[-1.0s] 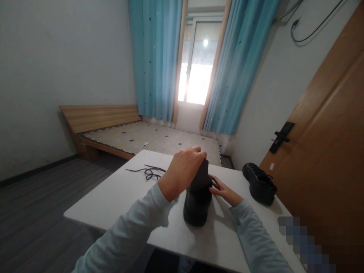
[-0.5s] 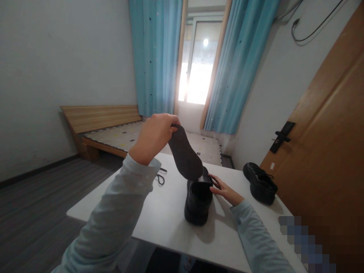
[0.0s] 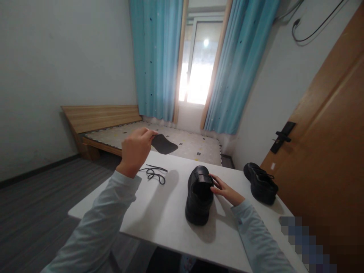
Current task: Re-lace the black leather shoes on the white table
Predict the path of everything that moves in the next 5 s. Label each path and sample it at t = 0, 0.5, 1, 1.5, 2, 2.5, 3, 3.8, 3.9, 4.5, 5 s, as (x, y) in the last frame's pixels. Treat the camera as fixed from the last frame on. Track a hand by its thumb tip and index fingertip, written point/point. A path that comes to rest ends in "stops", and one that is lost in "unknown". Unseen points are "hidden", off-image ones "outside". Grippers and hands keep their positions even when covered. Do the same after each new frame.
gray insole: (162, 143) (158, 169) (150, 171) (149, 174) (149, 174) (149, 174) (149, 174) hidden hidden hidden hidden
black leather shoe: (200, 196) (200, 196) (200, 196) (200, 196) (205, 185) (204, 187) (192, 184) (147, 167) (147, 169) (147, 170) (144, 172)
left hand: (155, 137)/(157, 136) (150, 177)/(156, 176) (137, 191)/(143, 190) (162, 193)/(165, 185) (212, 214)/(213, 195) (205, 211)/(207, 200) (184, 195)/(189, 192) (142, 177)/(142, 177) (142, 178)/(142, 177) (143, 180)/(143, 176) (181, 170)/(177, 170)

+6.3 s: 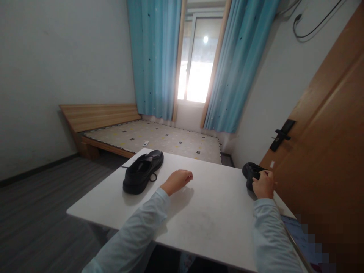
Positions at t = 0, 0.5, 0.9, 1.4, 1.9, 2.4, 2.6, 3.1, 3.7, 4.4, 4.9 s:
black leather shoe: (255, 177) (240, 173) (220, 172) (201, 183) (199, 188) (201, 190) stops
black shoelace: (267, 174) (267, 174) (267, 174) (267, 174) (267, 174) (267, 174) (267, 174) (205, 177) (207, 177) (210, 177) (211, 178)
left hand: (191, 178)/(191, 180) (188, 175)/(190, 177) (189, 175)/(190, 177) (191, 174)/(191, 174) (194, 174)/(195, 174) (192, 171)/(197, 169) (198, 175)/(201, 168) (202, 183)/(204, 172) stops
right hand: (255, 178)/(256, 173) (240, 171)/(242, 169) (218, 174)/(219, 174) (198, 191)/(196, 192) (195, 197)/(195, 197) (202, 195)/(202, 195) (213, 180)/(211, 180) (208, 180)/(210, 182) (212, 178)/(213, 182) (224, 171)/(224, 176) (228, 171)/(227, 175)

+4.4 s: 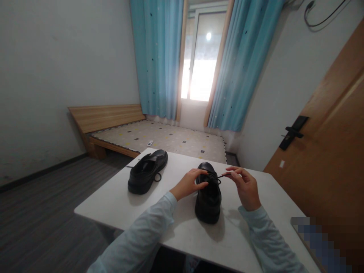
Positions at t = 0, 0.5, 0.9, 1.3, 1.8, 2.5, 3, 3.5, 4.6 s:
black shoelace: (216, 178) (217, 178) (218, 179) (219, 180) (220, 191) (212, 180) (212, 180) (217, 180) (213, 180)
right hand: (232, 172)/(232, 177) (237, 172)/(236, 176) (238, 172)/(238, 176) (246, 171)/(246, 176) (230, 173)/(225, 176) (215, 182)/(211, 179) (214, 180)/(214, 180) (226, 173)/(222, 176) (216, 181)/(215, 176)

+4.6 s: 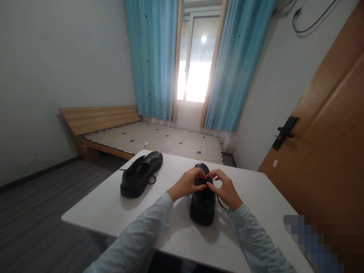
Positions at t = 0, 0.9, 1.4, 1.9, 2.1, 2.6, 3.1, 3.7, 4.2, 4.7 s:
black shoelace: (207, 181) (204, 180) (204, 179) (203, 179) (204, 179) (205, 179) (205, 179) (209, 179) (213, 189) (206, 181)
left hand: (206, 186)/(205, 179) (202, 183)/(203, 178) (202, 182)/(203, 178) (201, 182)/(202, 178) (201, 182)/(202, 178) (202, 182)/(203, 177) (202, 182)/(201, 174) (202, 182)/(202, 175) (199, 182)/(204, 183) (200, 178)/(201, 175)
right hand: (209, 182)/(208, 177) (209, 185)/(203, 181) (208, 182)/(203, 181) (207, 181)/(203, 181) (207, 181)/(203, 182) (209, 181)/(206, 179) (209, 181)/(206, 181) (220, 169)/(221, 171) (225, 167)/(225, 168) (208, 178)/(209, 180)

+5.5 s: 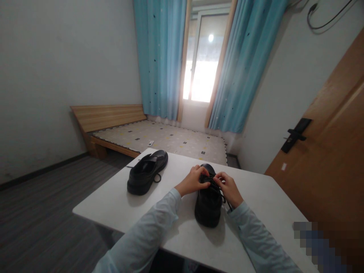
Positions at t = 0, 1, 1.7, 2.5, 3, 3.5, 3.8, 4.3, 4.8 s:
black shoelace: (213, 182) (215, 188) (219, 177) (211, 181) (209, 179) stops
left hand: (208, 185)/(208, 177) (208, 185)/(208, 177) (208, 184)/(208, 177) (209, 178)/(207, 177) (208, 178)/(206, 177) (207, 175)/(206, 175) (208, 175)/(207, 175) (204, 175)/(205, 174) (202, 178)/(205, 176)
right hand: (213, 177)/(215, 180) (217, 176)/(218, 172) (231, 170)/(232, 167) (215, 180)/(215, 172) (212, 183)/(210, 174) (213, 181)/(210, 174) stops

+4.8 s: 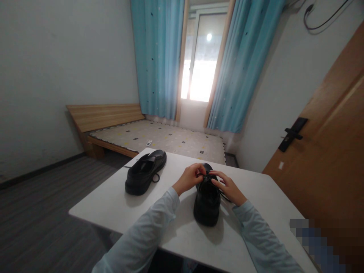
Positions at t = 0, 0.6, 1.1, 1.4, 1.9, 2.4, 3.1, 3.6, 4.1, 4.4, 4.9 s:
black shoelace: (206, 177) (203, 174) (200, 171) (207, 178) (210, 178) (211, 178) (211, 177) (211, 177) (213, 177) stops
left hand: (200, 178)/(204, 175) (193, 171)/(199, 170) (186, 162)/(191, 160) (192, 165)/(195, 163) (203, 174)/(204, 168) (209, 185)/(205, 168) stops
right hand: (212, 180)/(209, 174) (212, 181)/(209, 175) (213, 181)/(212, 175) (215, 179)/(212, 177) (213, 178)/(214, 178) (212, 176)/(214, 178) (214, 173)/(214, 176) (213, 177)/(213, 175) (214, 177)/(215, 177) (214, 174)/(215, 175) (218, 174)/(220, 170)

